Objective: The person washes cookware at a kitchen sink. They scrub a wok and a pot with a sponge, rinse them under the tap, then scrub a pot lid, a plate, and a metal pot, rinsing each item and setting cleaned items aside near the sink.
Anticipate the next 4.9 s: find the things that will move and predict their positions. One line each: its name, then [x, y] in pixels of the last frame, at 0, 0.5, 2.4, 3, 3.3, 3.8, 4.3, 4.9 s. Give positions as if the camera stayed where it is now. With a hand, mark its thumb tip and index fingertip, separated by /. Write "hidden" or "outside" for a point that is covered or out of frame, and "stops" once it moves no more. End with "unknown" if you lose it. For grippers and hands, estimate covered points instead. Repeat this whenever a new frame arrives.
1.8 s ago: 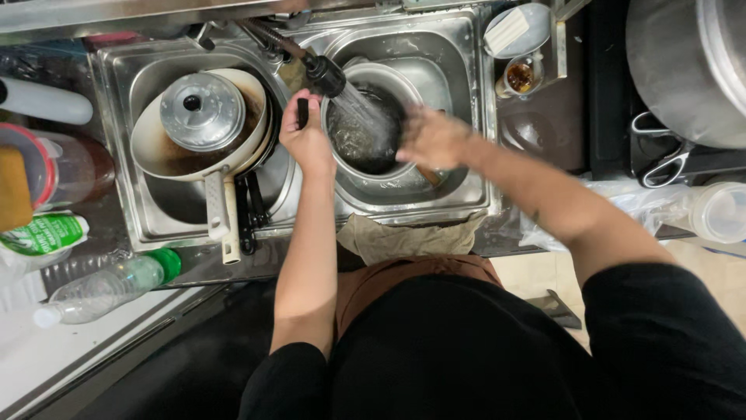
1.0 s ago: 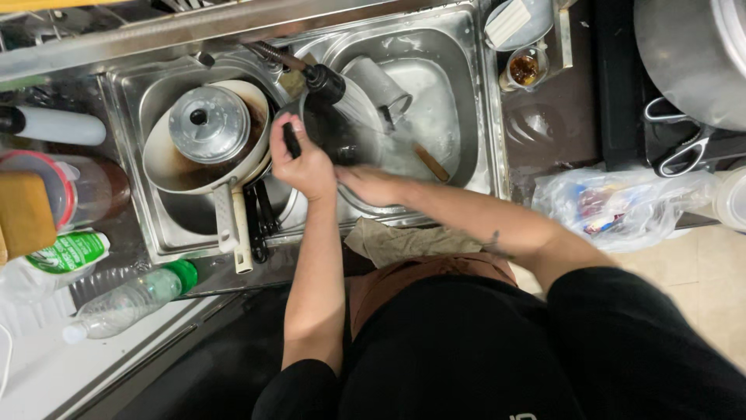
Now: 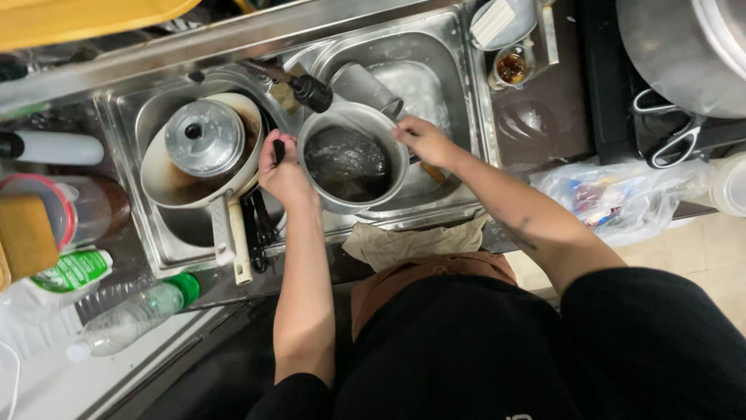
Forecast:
metal pot with black handles: [352, 156] [378, 128] [376, 164] [380, 157] [388, 168] [381, 175] [383, 158] [381, 158]
gray-green scouring sponge: hidden hidden [419, 41] [396, 185] [380, 123] [381, 128] [373, 143] [366, 158]
left hand: [288, 139]/[277, 130] [334, 108]/[341, 102] [375, 162]/[368, 161] [335, 146]/[340, 146] [327, 148]/[339, 151] [342, 154]/[345, 157] [357, 152]/[359, 153] [322, 144]/[330, 145]
right hand: [396, 130]/[398, 131] [420, 136]/[428, 121] [442, 14]/[430, 13] [406, 193]/[392, 181] [392, 130]/[369, 88] [408, 158]/[381, 127] [375, 161]/[355, 150] [367, 199]/[358, 185]

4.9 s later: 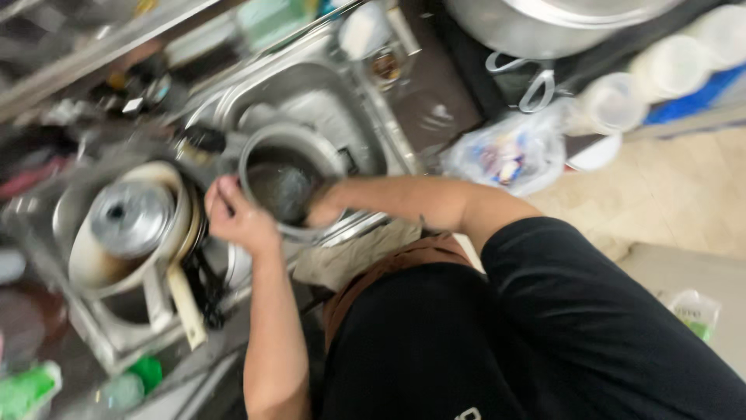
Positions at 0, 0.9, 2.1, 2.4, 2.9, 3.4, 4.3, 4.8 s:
metal pot with black handles: [291, 178] [307, 177] [279, 186] [289, 190] [294, 200] [278, 197] [265, 185] [288, 182]
gray-green scouring sponge: [291, 187] [304, 174] [285, 183] [294, 195] [292, 203] [282, 206] [289, 183] [302, 189]
left hand: [228, 182]/[239, 181] [229, 178]/[251, 178] [221, 191]/[232, 192] [224, 201]/[240, 199] [239, 196]/[251, 199] [228, 198]/[241, 209] [257, 194]/[262, 196] [221, 187]/[235, 187]
right hand: [303, 224]/[294, 214] [303, 215]/[300, 212] [302, 218]/[300, 217] [315, 162]/[308, 142] [281, 167]/[270, 158] [324, 176]/[297, 146] [277, 199]/[266, 205] [295, 180]/[286, 175]

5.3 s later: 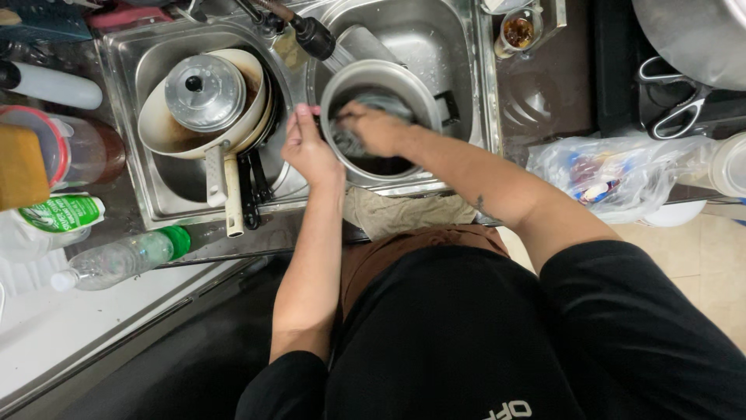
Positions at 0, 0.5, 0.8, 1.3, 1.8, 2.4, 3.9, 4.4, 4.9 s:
metal pot with black handles: [380, 120] [380, 124] [368, 121] [373, 113] [403, 96] [416, 114] [354, 134] [372, 136] [384, 128]
gray-green scouring sponge: [356, 128] [351, 111] hidden hidden hidden hidden hidden hidden hidden
left hand: [299, 109]/[314, 109] [312, 104]/[325, 111] [317, 98]/[323, 106] [411, 160]/[392, 160] [312, 86]/[325, 89] outside [312, 144]/[316, 137] [342, 145]/[342, 140] [354, 128]/[350, 127]
right hand: [357, 138]/[342, 129] [363, 136]/[358, 124] [343, 157]/[341, 163] [414, 77]/[396, 85] [463, 85]/[435, 99] [474, 95]/[445, 108] [410, 21]/[417, 39] outside unknown

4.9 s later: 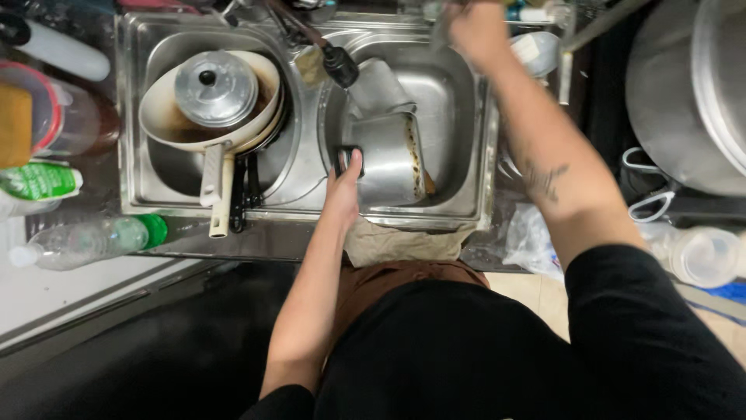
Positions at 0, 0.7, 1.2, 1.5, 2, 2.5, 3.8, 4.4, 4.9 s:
metal pot with black handles: [386, 160] [404, 185] [389, 146] [378, 134] [389, 126] [383, 145] [413, 170] [377, 158] [371, 173]
gray-green scouring sponge: hidden [392, 125] [450, 130] [372, 159] [363, 168] [432, 128] [432, 97] [449, 139] [400, 115]
left hand: [358, 155]/[353, 151] [386, 172]/[384, 173] [328, 150]/[351, 139] [343, 135]/[356, 127] [343, 126]/[357, 120] [336, 142]/[339, 128] [388, 169]/[386, 165] [307, 104]/[309, 110] [333, 115]/[328, 117]

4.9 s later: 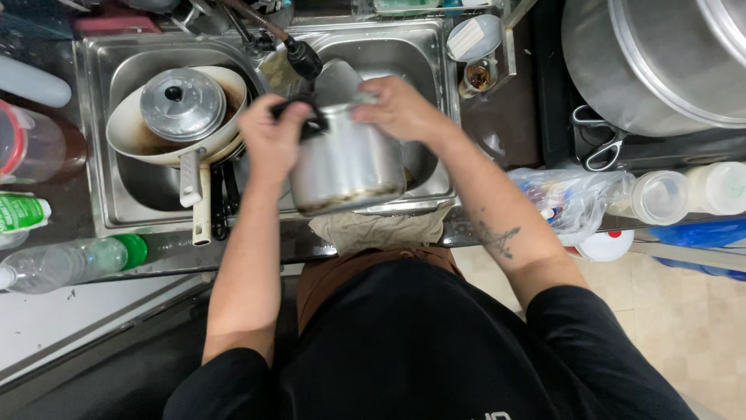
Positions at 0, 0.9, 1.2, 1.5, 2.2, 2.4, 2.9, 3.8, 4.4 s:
metal pot with black handles: [346, 157] [370, 90] [381, 83] [367, 92] [375, 129] [377, 145] [354, 138] [379, 128] [369, 139]
gray-green scouring sponge: [366, 99] [437, 135] [395, 128] [361, 136] [355, 132] [347, 143] [345, 163] [371, 140] [369, 118]
left hand: [302, 105]/[298, 109] [334, 115]/[353, 116] [346, 127]/[362, 133] [349, 121]/[349, 137] [347, 112]/[343, 104] [338, 106]/[322, 90] [328, 106]/[326, 98] [319, 96]/[312, 87] [342, 113]/[340, 105]
right hand: [351, 115]/[361, 107] [443, 90]/[417, 86] [415, 81]/[397, 84] [361, 106]/[350, 123] [349, 148]/[334, 158] [342, 151]/[324, 158] [340, 165]/[326, 167] [348, 145]/[346, 140] [375, 160]/[360, 129]

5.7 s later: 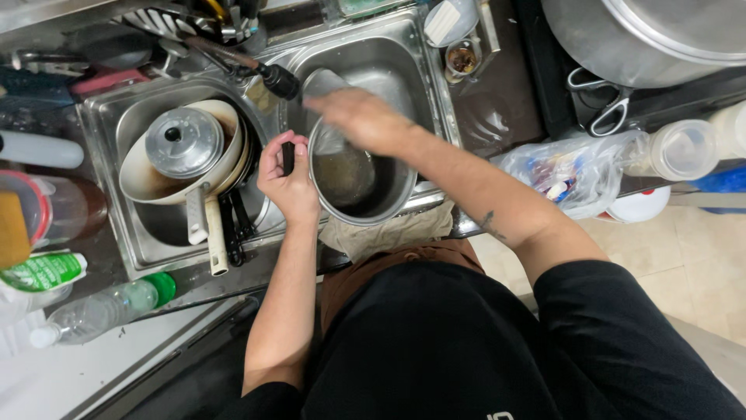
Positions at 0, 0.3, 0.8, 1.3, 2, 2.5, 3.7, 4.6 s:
metal pot with black handles: [360, 163] [335, 149] [338, 152] [338, 167] [356, 146] [380, 139] [361, 144] [332, 122]
gray-green scouring sponge: [330, 131] [347, 154] [359, 99] [362, 66] [367, 16] [373, 166] [362, 161] [332, 119]
left hand: [300, 145]/[289, 134] [302, 145]/[295, 137] [299, 154]/[294, 148] [278, 177]/[277, 173] [294, 150]/[292, 146] [320, 133]/[315, 128] [313, 137]/[308, 132] [306, 125]/[302, 122]
right hand: [337, 124]/[316, 98] [363, 180]/[348, 161] [360, 84]/[360, 83] outside [358, 15]/[355, 4] [380, 174]/[375, 172] [335, 187]/[332, 186] [340, 135]/[311, 134]

